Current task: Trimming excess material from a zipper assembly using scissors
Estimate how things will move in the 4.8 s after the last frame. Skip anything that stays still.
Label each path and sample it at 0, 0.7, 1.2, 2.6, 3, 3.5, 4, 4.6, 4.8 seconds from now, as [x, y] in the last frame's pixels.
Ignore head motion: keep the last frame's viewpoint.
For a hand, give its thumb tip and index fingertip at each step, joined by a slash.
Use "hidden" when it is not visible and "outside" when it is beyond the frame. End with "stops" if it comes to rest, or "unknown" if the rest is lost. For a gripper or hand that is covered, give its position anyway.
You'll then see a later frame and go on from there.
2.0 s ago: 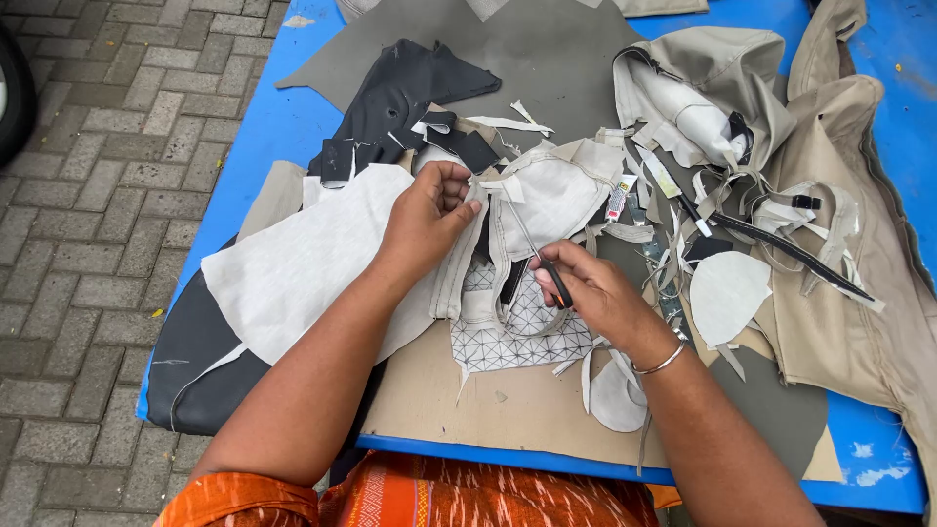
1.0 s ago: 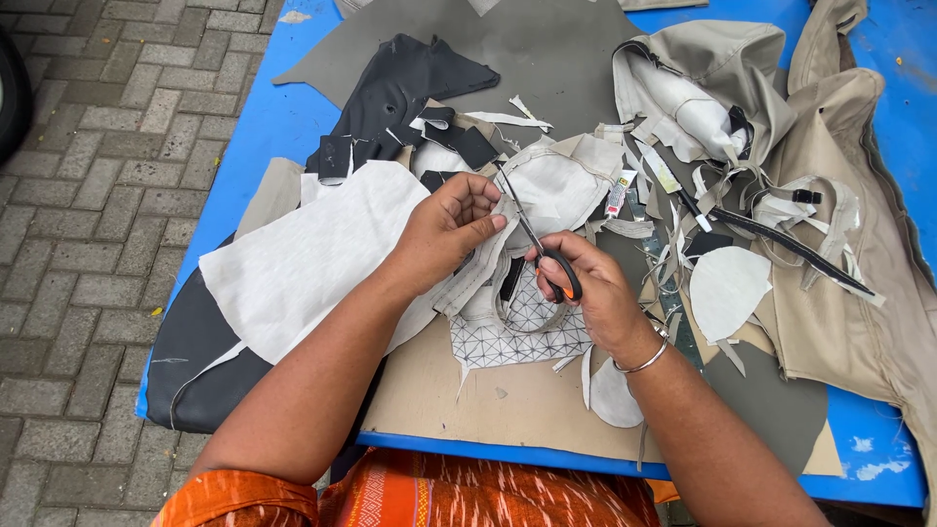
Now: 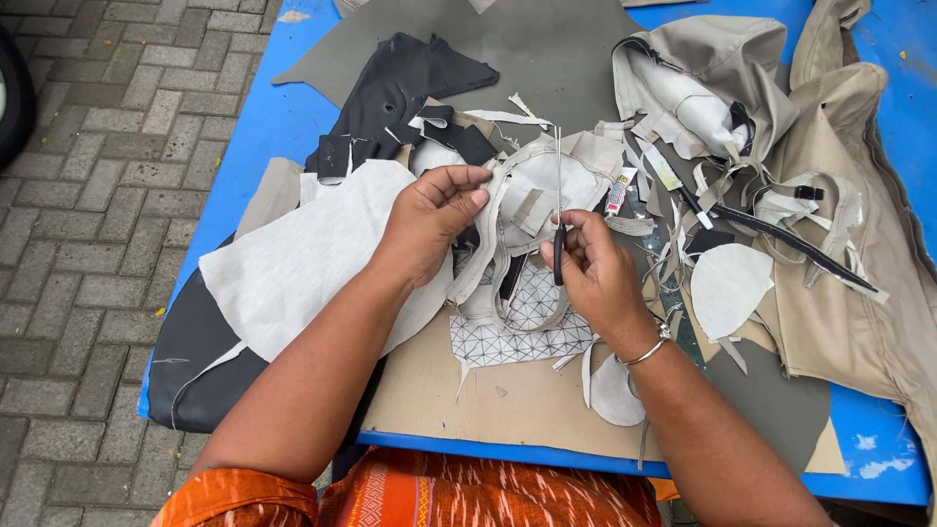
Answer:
scissors with black and orange handles: [559, 227] [532, 249] [506, 270] [516, 262] [516, 263] [521, 260] [520, 258] [530, 254] [547, 243]
black and grey zipper strip: [480, 239] [466, 210] [463, 199] [456, 165] stops
left hand: [490, 193]/[486, 175] [474, 194]/[486, 162] [450, 169]/[465, 154] [466, 190]/[441, 130] [464, 195]/[436, 128] [465, 192]/[441, 139] [472, 200]/[448, 140] [470, 201]/[442, 132] [467, 200]/[442, 135]
right hand: [550, 244]/[558, 220] [526, 274]/[520, 249] [508, 292]/[496, 275] [529, 280]/[508, 267] [527, 278]/[505, 266] [534, 276]/[511, 263] [539, 275]/[515, 261] [553, 266]/[531, 252] [583, 244]/[544, 248]

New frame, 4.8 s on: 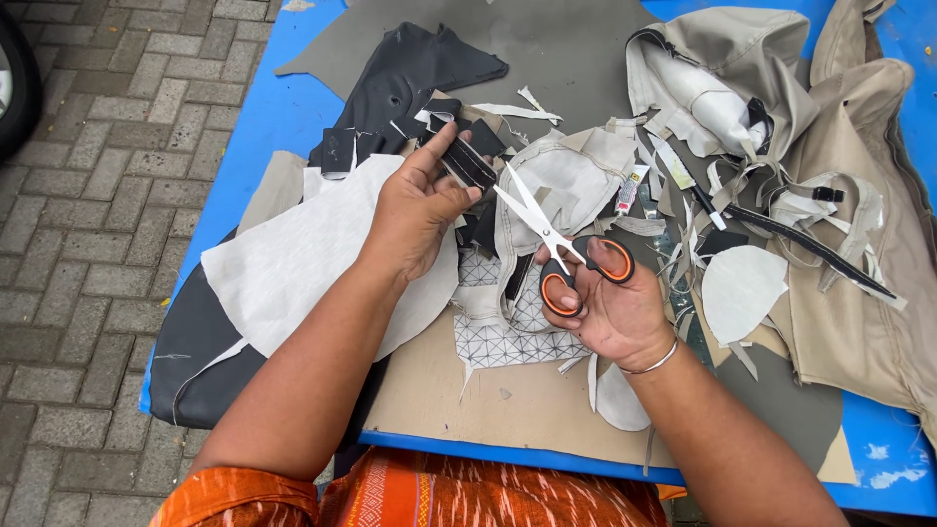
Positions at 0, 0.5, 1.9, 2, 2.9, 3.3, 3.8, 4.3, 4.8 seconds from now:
scissors with black and orange handles: [556, 244] [537, 256] [538, 255] [535, 258] [542, 259] [540, 262] [561, 251] [552, 260] [548, 258]
black and grey zipper strip: [466, 161] [478, 178] [492, 167] [489, 169] [490, 178] [494, 176] [477, 176] [479, 189] [468, 189]
left hand: [474, 198]/[449, 131] [489, 215]/[472, 150] [487, 184]/[488, 191] [489, 191]/[489, 198] [505, 213]/[497, 220] [502, 202]/[497, 218] [499, 198]/[499, 214] [511, 222]/[508, 236] [500, 224]/[488, 242]
right hand: [593, 247]/[552, 250] [559, 268]/[540, 253] [543, 268]/[528, 252] [538, 273]/[523, 257] [542, 273]/[532, 270] [534, 277]/[525, 270] [583, 253]/[546, 258] [561, 269]/[545, 263] [563, 268]/[547, 264]

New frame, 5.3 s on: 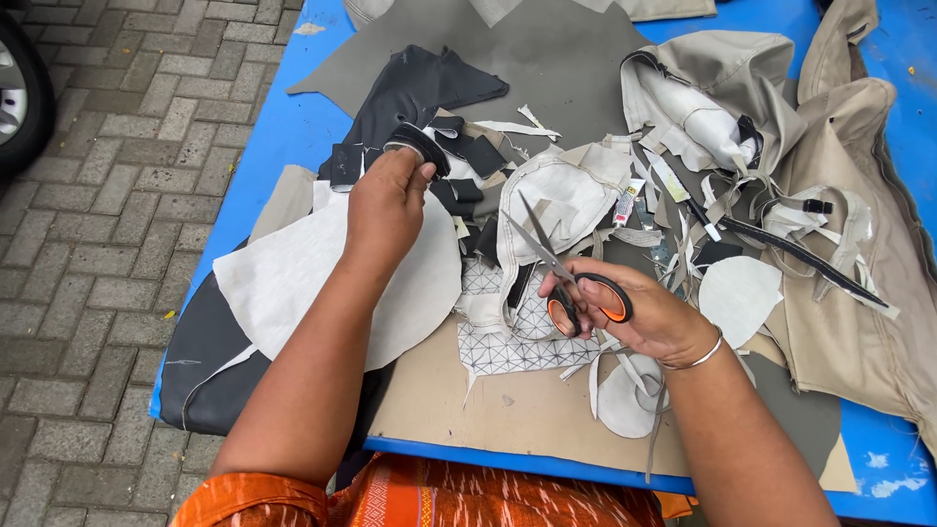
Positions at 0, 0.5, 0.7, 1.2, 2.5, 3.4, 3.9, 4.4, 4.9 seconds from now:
scissors with black and orange handles: [562, 272] [539, 280] [532, 281] [539, 292] stops
black and grey zipper strip: [420, 143] [479, 180] [481, 188] [500, 194] [508, 225] [507, 227] [510, 228] [528, 237] [513, 229]
left hand: [427, 165]/[421, 182] [484, 197]/[488, 218] [491, 199]/[492, 224] [523, 236]/[514, 252] [529, 244]/[532, 235] [530, 246]/[531, 242] [530, 248]/[528, 245] [540, 246]/[536, 210] [508, 216]/[503, 207]
right hand: [576, 283]/[545, 282] [550, 308]/[550, 277] [545, 307]/[546, 279] [534, 241]/[531, 242] [532, 253]/[544, 236] [532, 254]/[537, 238] [553, 246]/[546, 238] [554, 241]/[551, 231] [534, 220]/[543, 179]

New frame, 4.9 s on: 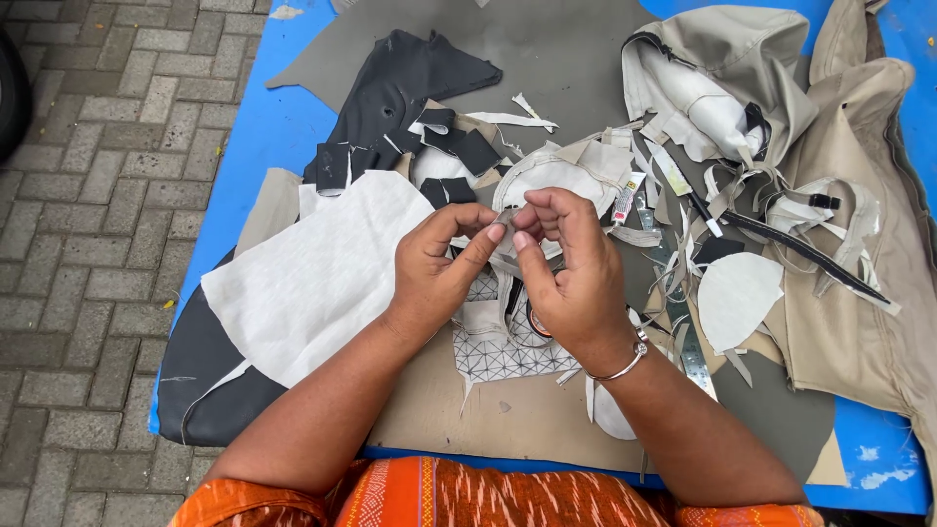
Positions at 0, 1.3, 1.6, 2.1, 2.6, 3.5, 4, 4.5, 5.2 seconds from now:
black and grey zipper strip: [505, 243] [516, 248] [520, 252] [506, 266] [498, 264] [496, 274] [495, 277] stops
left hand: [499, 229]/[494, 219] [511, 235]/[507, 228] [516, 240]/[512, 232] [496, 239]/[490, 231] [504, 234]/[499, 227] [489, 233]/[484, 233] [497, 234]/[492, 237] [495, 237]/[489, 237] [487, 237]/[485, 241]
right hand: [526, 234]/[535, 193] [535, 236]/[553, 187] [537, 240]/[551, 196] [526, 272]/[538, 211] [521, 232]/[522, 219] [521, 237]/[513, 235] [511, 242]/[502, 242] [513, 240]/[505, 236] [527, 233]/[527, 230]

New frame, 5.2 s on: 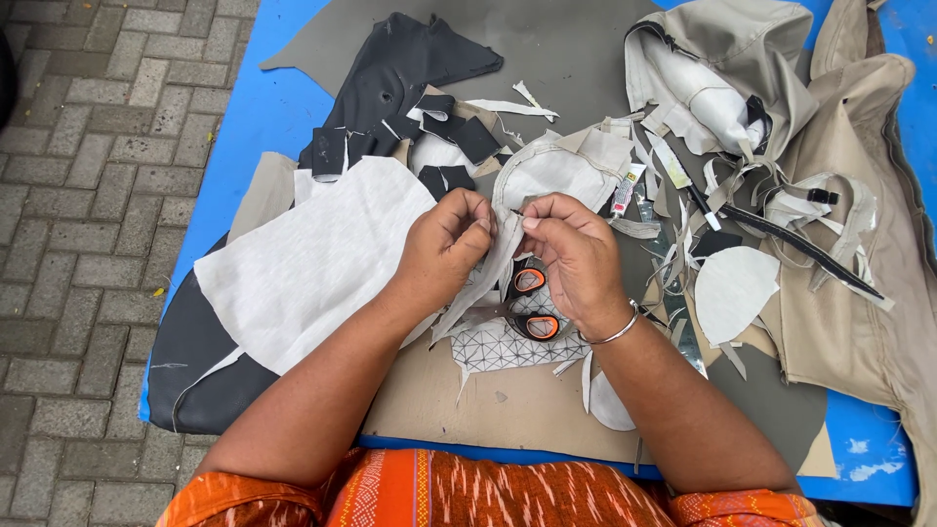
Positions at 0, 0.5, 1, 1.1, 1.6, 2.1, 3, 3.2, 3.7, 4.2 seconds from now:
black and grey zipper strip: [489, 269] [502, 262] [501, 270] [491, 266] [491, 263] [504, 266] [548, 214] [566, 199] [586, 195] [477, 168]
left hand: [487, 226]/[485, 229] [515, 232]/[507, 220] [503, 232]/[496, 234] [483, 219]/[479, 223] [494, 221]/[486, 210] [508, 232]/[509, 227] [529, 283]/[522, 240] [513, 260]/[513, 236] [517, 252]/[512, 226] [470, 181]/[502, 185]
right hand: [528, 222]/[528, 219] [525, 224]/[526, 223] [516, 230]/[519, 237] [539, 219]/[538, 221] [554, 214]/[565, 195] [531, 229]/[548, 188] [614, 173]/[637, 150] [652, 158]/[674, 143] [665, 196]/[705, 185] [507, 244]/[526, 177]

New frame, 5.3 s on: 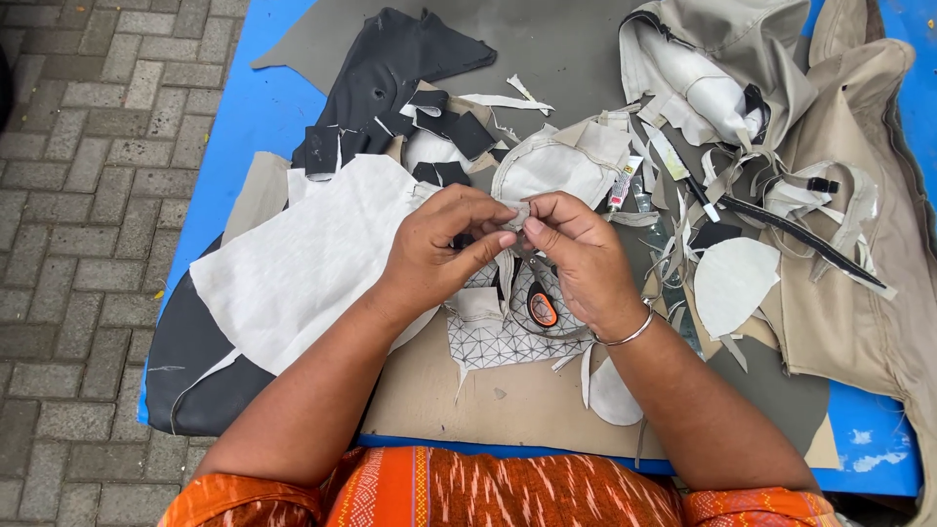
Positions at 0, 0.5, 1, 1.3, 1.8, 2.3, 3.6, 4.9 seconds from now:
black and grey zipper strip: [509, 220] [478, 216] [471, 215] [475, 220] [517, 231] [529, 232] [519, 230] [539, 212]
left hand: [515, 239]/[512, 211] [519, 241]/[517, 234] [512, 239]/[503, 239] [509, 235]/[503, 235] [517, 243]/[516, 221] [503, 210]/[512, 196] [514, 247]/[511, 210] [521, 249]/[521, 240]
right hand: [523, 222]/[520, 220] [529, 240]/[531, 245] [526, 243]/[526, 251] [528, 246]/[528, 254] [539, 246]/[525, 242] [534, 251]/[536, 257] [530, 256]/[539, 229] [543, 241]/[561, 211]

